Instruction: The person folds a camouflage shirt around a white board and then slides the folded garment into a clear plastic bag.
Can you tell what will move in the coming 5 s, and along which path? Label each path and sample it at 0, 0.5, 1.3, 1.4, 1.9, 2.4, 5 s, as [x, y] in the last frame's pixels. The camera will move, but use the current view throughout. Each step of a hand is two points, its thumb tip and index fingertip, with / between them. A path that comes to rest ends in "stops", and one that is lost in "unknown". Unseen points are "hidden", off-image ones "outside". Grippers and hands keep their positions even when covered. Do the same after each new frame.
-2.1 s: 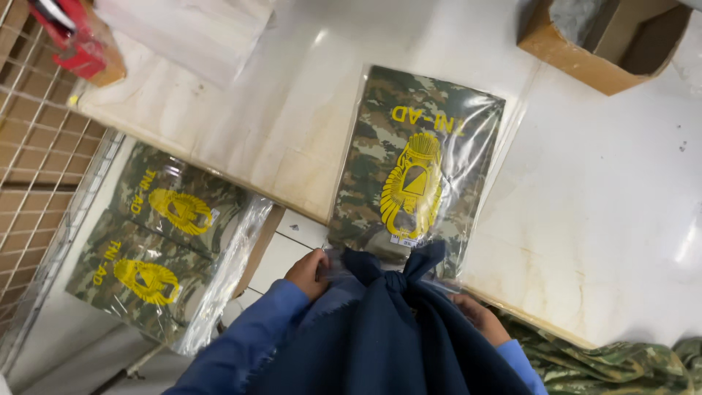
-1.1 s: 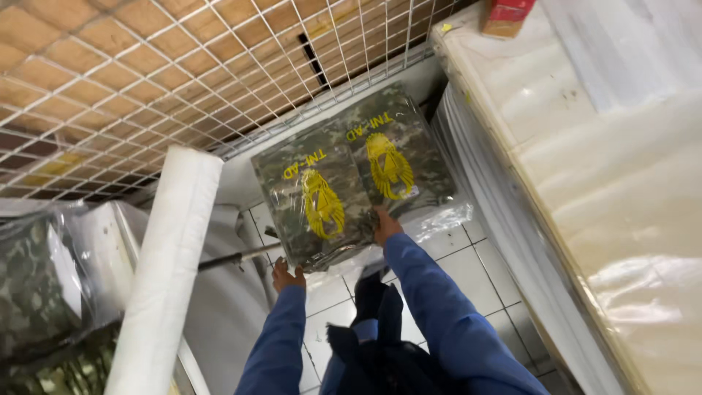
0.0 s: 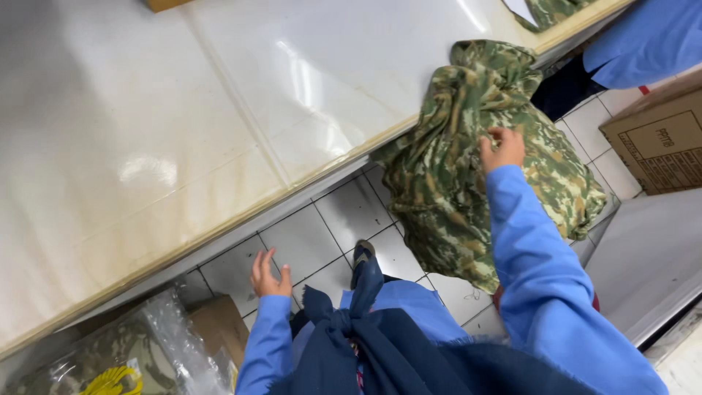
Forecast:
camouflage shirt: [477, 110] [488, 107] [476, 105] [497, 90] [463, 130] [555, 78] [159, 120]
left hand: [286, 270]/[272, 252] [344, 229]/[345, 212] [305, 269]/[303, 255] [322, 236]/[317, 219] [428, 137]/[439, 113] [480, 41]/[489, 6] [21, 266]/[62, 253]
right hand: [482, 139]/[490, 131] [465, 143]/[465, 144] [528, 56]/[527, 58] [527, 61]/[525, 67] [478, 180]/[494, 156] [684, 45]/[693, 31] [358, 94]/[377, 89]

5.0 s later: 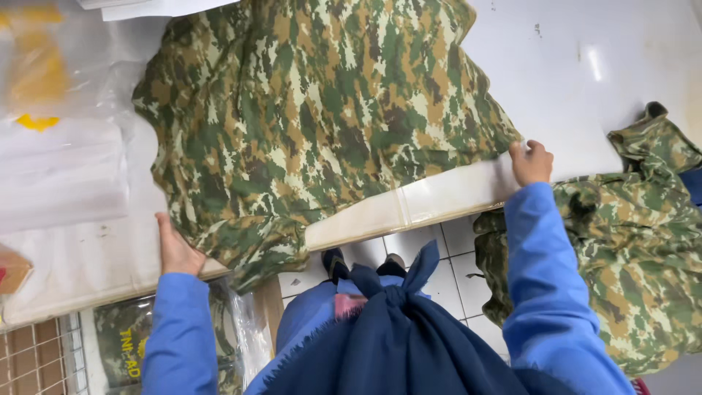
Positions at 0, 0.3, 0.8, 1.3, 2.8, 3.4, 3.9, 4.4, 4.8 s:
camouflage shirt: [318, 115] [317, 125] [345, 136] [333, 150] [341, 124] [257, 95] stops
white board: hidden hidden hidden hidden outside outside outside outside [324, 162]
left hand: [168, 214]/[193, 206] [150, 237]/[155, 254] unknown
right hand: [510, 139]/[527, 137] [493, 145]/[498, 139] outside [643, 168]/[653, 153] [453, 61]/[465, 38] outside unknown

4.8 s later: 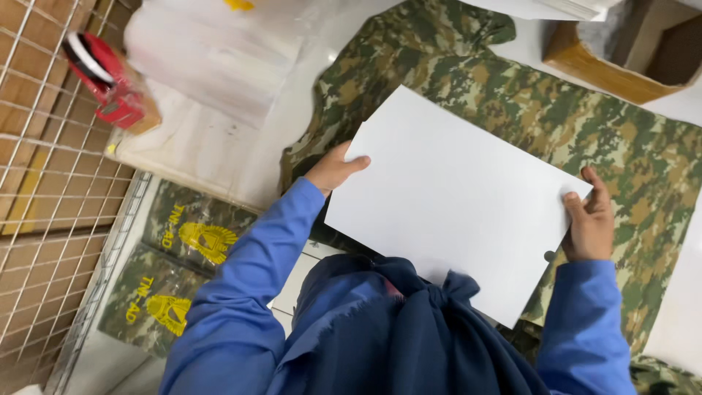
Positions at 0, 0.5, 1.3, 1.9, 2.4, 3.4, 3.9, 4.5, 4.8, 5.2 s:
camouflage shirt: [516, 137] [516, 137] [490, 120] [497, 117] [580, 167] [603, 183] [541, 209] [504, 217] [548, 234] [563, 229]
white board: [455, 203] [393, 163] [390, 155] [366, 180] [352, 183] stops
left hand: [361, 154]/[372, 146] [318, 133]/[310, 132] [359, 140]/[354, 107] [356, 142]/[346, 109] [320, 143]/[339, 143] [329, 126]/[335, 135] [325, 133]/[343, 117] [327, 285]/[310, 277] [371, 166]/[357, 160] [420, 186]/[420, 139]
right hand: [570, 199]/[578, 182] [476, 182]/[489, 171] [477, 123]/[496, 96] [420, 196]/[396, 174] [573, 164]/[562, 147] [647, 225]/[678, 215] [386, 230]/[370, 226] [395, 222]/[374, 222] [395, 228]/[382, 210] [552, 286]/[555, 274]

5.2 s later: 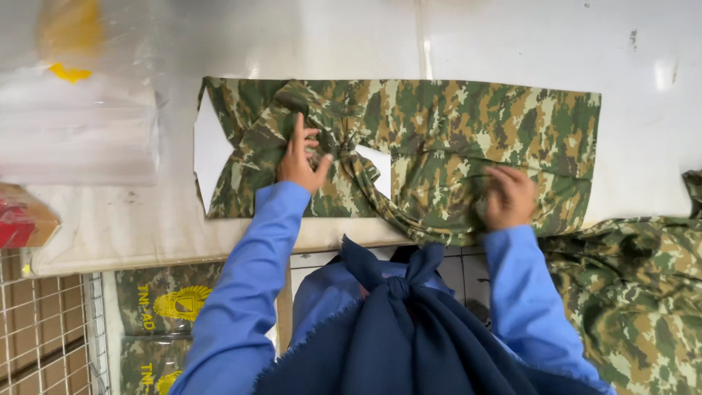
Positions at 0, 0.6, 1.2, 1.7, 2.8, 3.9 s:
camouflage shirt: [400, 154] [392, 160] [423, 146] [431, 143] [430, 147] [401, 139]
left hand: [329, 164]/[302, 121] [350, 189]/[339, 176] [346, 149]/[339, 135] [270, 142]/[264, 150] [277, 162]/[264, 162] [274, 158]/[269, 152]
right hand: [491, 198]/[488, 185] [596, 242]/[571, 239] [588, 153]/[610, 136] [272, 156]/[272, 146] outside [250, 149]/[260, 146]

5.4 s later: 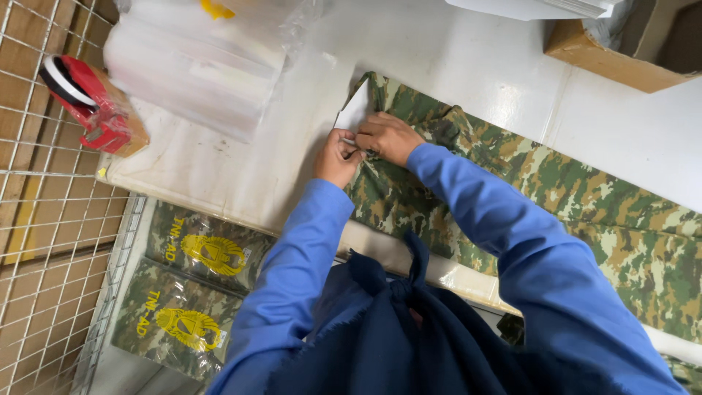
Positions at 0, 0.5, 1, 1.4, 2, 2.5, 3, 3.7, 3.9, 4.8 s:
camouflage shirt: [516, 197] [511, 209] [486, 193] [537, 218] [433, 173] [432, 168] [441, 174] [435, 181] [427, 187] [483, 190]
white board: [354, 108] [354, 108] [354, 108] [399, 107] hidden hidden hidden [420, 86] [431, 91] [545, 192]
left hand: [365, 159]/[356, 145] [392, 177]/[391, 148] [471, 223]/[485, 191] [465, 246]/[477, 234] [377, 195]/[381, 176] [377, 97]/[364, 87] [391, 115]/[386, 108] [377, 115]/[354, 105] [383, 113]/[367, 103] [408, 197]/[379, 166]
right hand: [359, 139]/[362, 145] [468, 162]/[482, 159] [654, 251]/[688, 267] [652, 191]/[646, 168] [494, 102]/[503, 92] [489, 86]/[499, 80] [494, 101]/[495, 92] [464, 100]/[483, 84] [479, 115]/[493, 99] [513, 196]/[510, 184]

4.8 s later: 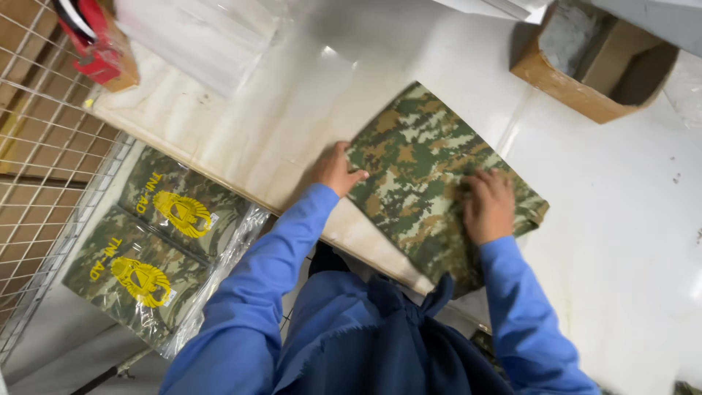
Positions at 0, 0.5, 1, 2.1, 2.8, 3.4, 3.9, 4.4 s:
camouflage shirt: [439, 187] [464, 197] [464, 197] [464, 197] [464, 197] [464, 197] [459, 191] [512, 255]
white board: [487, 189] [539, 252] [539, 252] [539, 252] [539, 252] [539, 252] [543, 245] [599, 311]
clear plastic bag with yellow emblem: [197, 27] outside outside [370, 112] [372, 117] [370, 107] [351, 68] [365, 90]
left hand: [370, 183]/[349, 151] [240, 43]/[238, 36] [237, 21]/[238, 28] [398, 184]/[404, 149] [411, 195]/[406, 200] [357, 147]/[358, 146] [370, 139]/[386, 123] [374, 144]/[390, 136]
right hand: [468, 199]/[465, 186] [423, 200]/[432, 171] [424, 196]/[433, 170] [434, 213]/[435, 207] [434, 201]/[428, 201] [414, 203]/[409, 210] [453, 144]/[461, 121] [521, 189]/[521, 193]

